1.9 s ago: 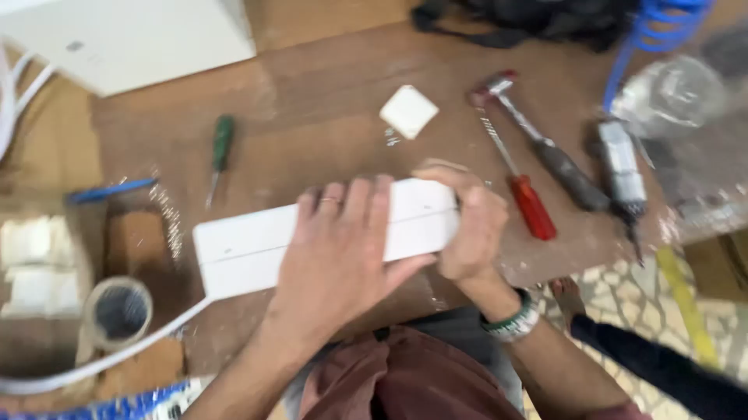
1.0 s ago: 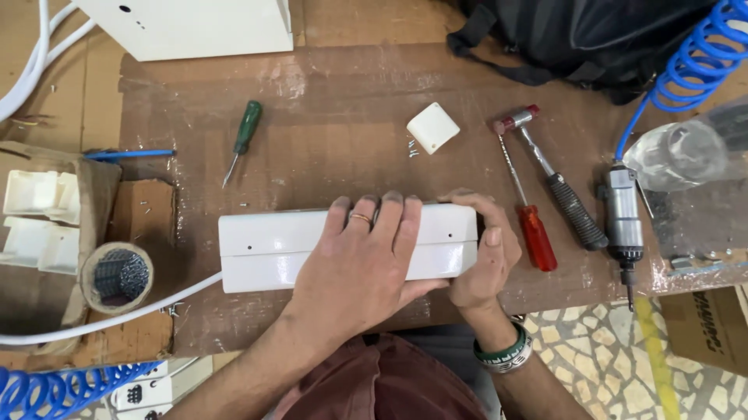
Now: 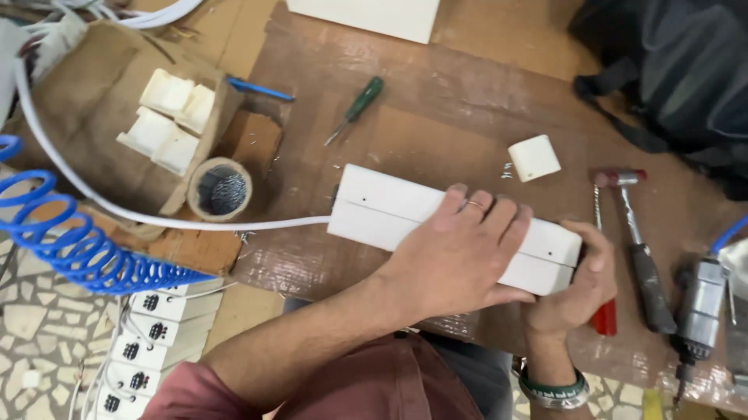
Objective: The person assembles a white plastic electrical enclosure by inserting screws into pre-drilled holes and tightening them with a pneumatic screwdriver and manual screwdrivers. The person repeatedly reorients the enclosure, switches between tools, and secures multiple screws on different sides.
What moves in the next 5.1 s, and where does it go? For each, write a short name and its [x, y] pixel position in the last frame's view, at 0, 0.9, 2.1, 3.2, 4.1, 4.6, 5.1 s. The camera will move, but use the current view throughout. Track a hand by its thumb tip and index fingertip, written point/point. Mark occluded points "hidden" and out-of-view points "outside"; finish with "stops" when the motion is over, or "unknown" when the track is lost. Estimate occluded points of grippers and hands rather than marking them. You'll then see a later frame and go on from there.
white enclosure with cable: [453, 231] [446, 223] [448, 214] [450, 207] stops
left hand: [530, 290]/[518, 203] [529, 286]/[515, 196] [540, 277]/[515, 184] [535, 270]/[519, 178] [537, 270]/[518, 176] [535, 272]/[513, 181] [539, 272]/[515, 185]
right hand: [563, 256]/[564, 223] [602, 247]/[560, 214] [554, 181]/[554, 180] [560, 265]/[557, 245] [557, 253]/[569, 240] [575, 242]/[573, 223] [579, 237]/[568, 223]

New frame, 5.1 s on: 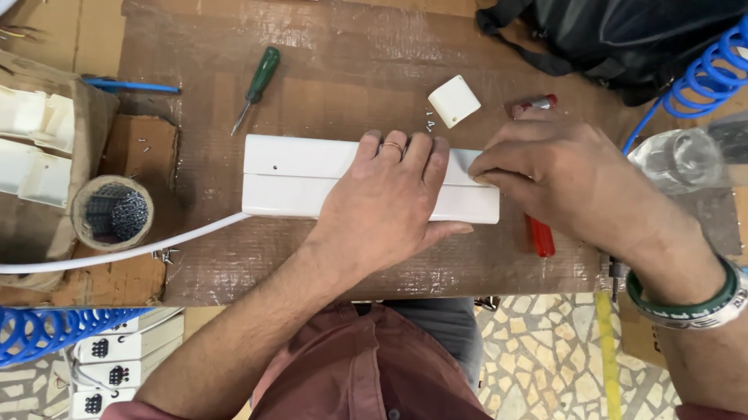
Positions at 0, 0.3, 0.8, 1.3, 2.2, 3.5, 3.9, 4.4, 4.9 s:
white enclosure with cable: [370, 180] [368, 180] [365, 172] [356, 179] [392, 168] [375, 165] [375, 166] [367, 164] [374, 163]
silver pneumatic screwdriver: [653, 201] [653, 201] [653, 201] [653, 201] [653, 201] [653, 201] [653, 201] [653, 201] [630, 194]
left hand: [468, 223]/[429, 143] [464, 225]/[427, 143] [465, 216]/[427, 144] [456, 215]/[417, 146] [483, 206]/[446, 124] [473, 192]/[425, 115] [471, 192]/[426, 115] [476, 188]/[428, 113] [477, 185]/[428, 113]
right hand: [494, 181]/[482, 170] [498, 186]/[484, 176] [492, 178]/[482, 165] [482, 165]/[480, 158] [507, 168]/[503, 158] [488, 157]/[488, 136] [494, 154]/[487, 143] [490, 148]/[496, 138] [610, 204]/[650, 212]

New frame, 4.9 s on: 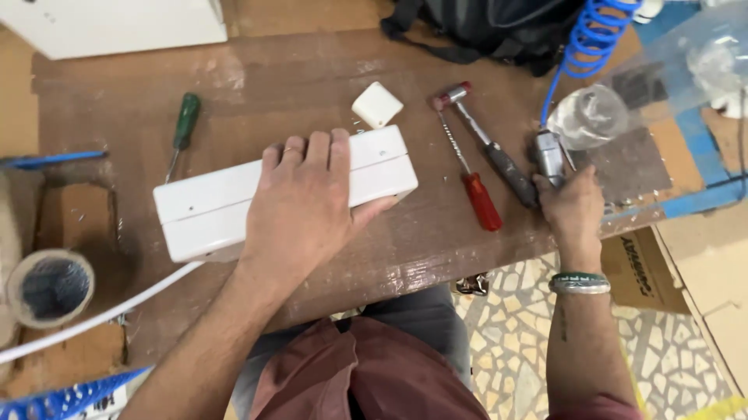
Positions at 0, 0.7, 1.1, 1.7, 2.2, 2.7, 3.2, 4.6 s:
white enclosure with cable: [286, 194] [272, 199] [273, 197] [268, 196] [271, 198] [270, 196] [274, 191] [295, 200]
silver pneumatic screwdriver: [552, 167] [460, 26] [432, 30] [384, 35] [406, 45] [399, 46] [406, 41] [673, 165]
left hand: [392, 192]/[329, 135] [374, 202]/[313, 139] [375, 202]/[313, 140] [370, 201]/[311, 138] [373, 201]/[312, 138] [373, 201]/[314, 137] [374, 196]/[315, 132] [446, 193]/[447, 192]
right hand: [538, 180]/[574, 180] [406, 34]/outside [385, 48]/[377, 8] [367, 131]/[321, 98] [367, 130]/[348, 80] [352, 132]/[357, 84] [355, 115]/[346, 55] [619, 168]/[620, 135]

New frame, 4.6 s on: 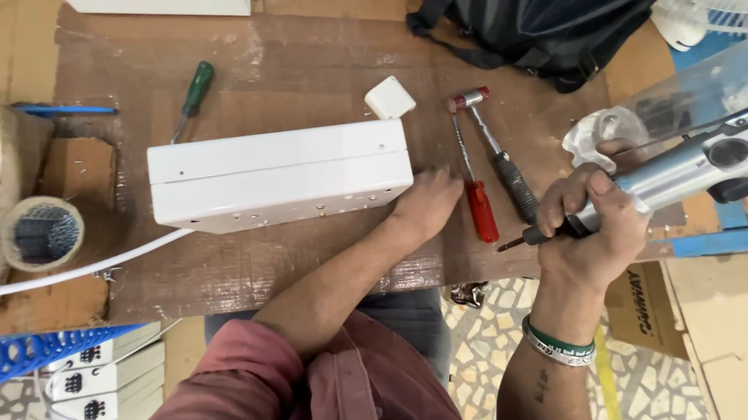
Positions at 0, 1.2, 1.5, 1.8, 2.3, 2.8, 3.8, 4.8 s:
silver pneumatic screwdriver: [660, 183] [431, 188] [432, 200] [433, 200] [432, 200] [449, 215] [257, 240] [256, 237]
small metal screw: hidden hidden hidden hidden hidden hidden [245, 270] [248, 252]
left hand: [443, 193]/[444, 193] [145, 309]/[158, 300] [109, 314]/[101, 304] [22, 320]/[11, 322] [59, 239]/[59, 241] [2, 243]/[9, 217] [233, 284]/[249, 269] [230, 257]/[255, 250]
right hand: [605, 180]/[612, 148] [405, 192]/[417, 180] [407, 196]/[415, 184] [409, 197]/[416, 184] [409, 198]/[417, 189] [459, 202]/[444, 155] [269, 213]/[248, 228] [274, 226]/[245, 227]

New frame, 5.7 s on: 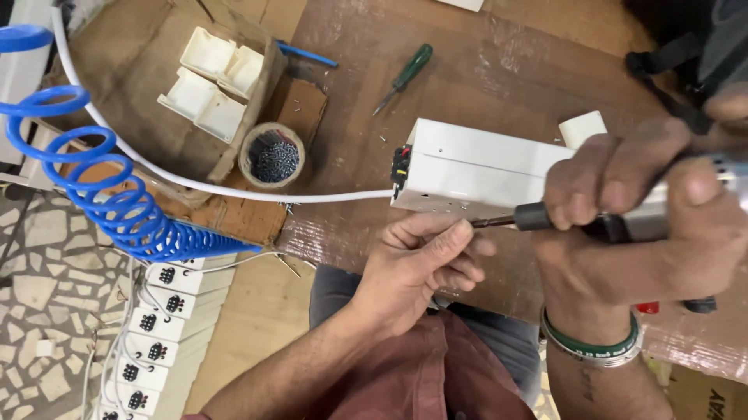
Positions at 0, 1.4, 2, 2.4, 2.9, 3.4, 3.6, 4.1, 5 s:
white enclosure with cable: [514, 175] [514, 175] [514, 175] [514, 175] [514, 175] [514, 175] [539, 191] [544, 196] [545, 199]
silver pneumatic screwdriver: [678, 208] [660, 177] [721, 154] [707, 153] [706, 152] [683, 87] [665, 80] [617, 75] [620, 43]
small metal screw: [470, 224] hidden [505, 184] [496, 184] [495, 188] [484, 156] [473, 161] [459, 169] hidden
left hand: [456, 239]/[471, 222] [281, 212]/[274, 208] [498, 197]/[499, 179] [488, 187]/[473, 178] [484, 200]/[495, 188] [476, 199]/[456, 104] [507, 216]/[461, 129] [508, 223]/[462, 137] [504, 217]/[462, 135]
right hand: [673, 195]/[661, 189] [689, 165]/[684, 159] outside/[735, 122] [664, 122]/[675, 141] [660, 119]/[709, 82] [697, 30]/[642, 90] [623, 43]/[597, 106] [524, 78]/[566, 20] [475, 105]/[521, 30]

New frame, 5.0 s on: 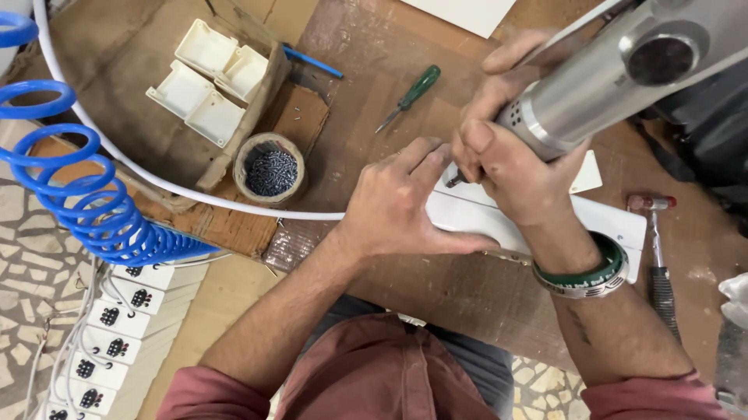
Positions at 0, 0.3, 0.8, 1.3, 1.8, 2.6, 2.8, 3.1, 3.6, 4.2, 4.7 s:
white enclosure with cable: [528, 219] [527, 219] [528, 216] [529, 215] [528, 222] [482, 295] [480, 303] [500, 276] [531, 232] [514, 228] [497, 312]
silver pneumatic screwdriver: [608, 79] [588, 92] [595, 93] [592, 76] [741, 86] [703, 296] [703, 296] [703, 296] [703, 296] [703, 296] hidden
left hand: [487, 235]/[452, 151] [486, 233]/[450, 151] [488, 231]/[449, 149] [489, 230]/[451, 145] [459, 198]/[458, 151] [392, 285]/[369, 249] [417, 313]/[373, 264] [415, 317]/[387, 220] [422, 259]/[408, 196] [308, 175]/[356, 159] [56, 294]/[11, 326]
right hand: [466, 126]/[516, 57] [452, 137]/[502, 62] [454, 136]/[486, 89] [449, 138]/[486, 89] [592, 115]/[647, 40] [654, 294]/[655, 294] [548, 306]/[541, 302] [571, 306]/[554, 294] [670, 330]/[652, 224] [654, 277]/[601, 217] [544, 262]/[511, 226]

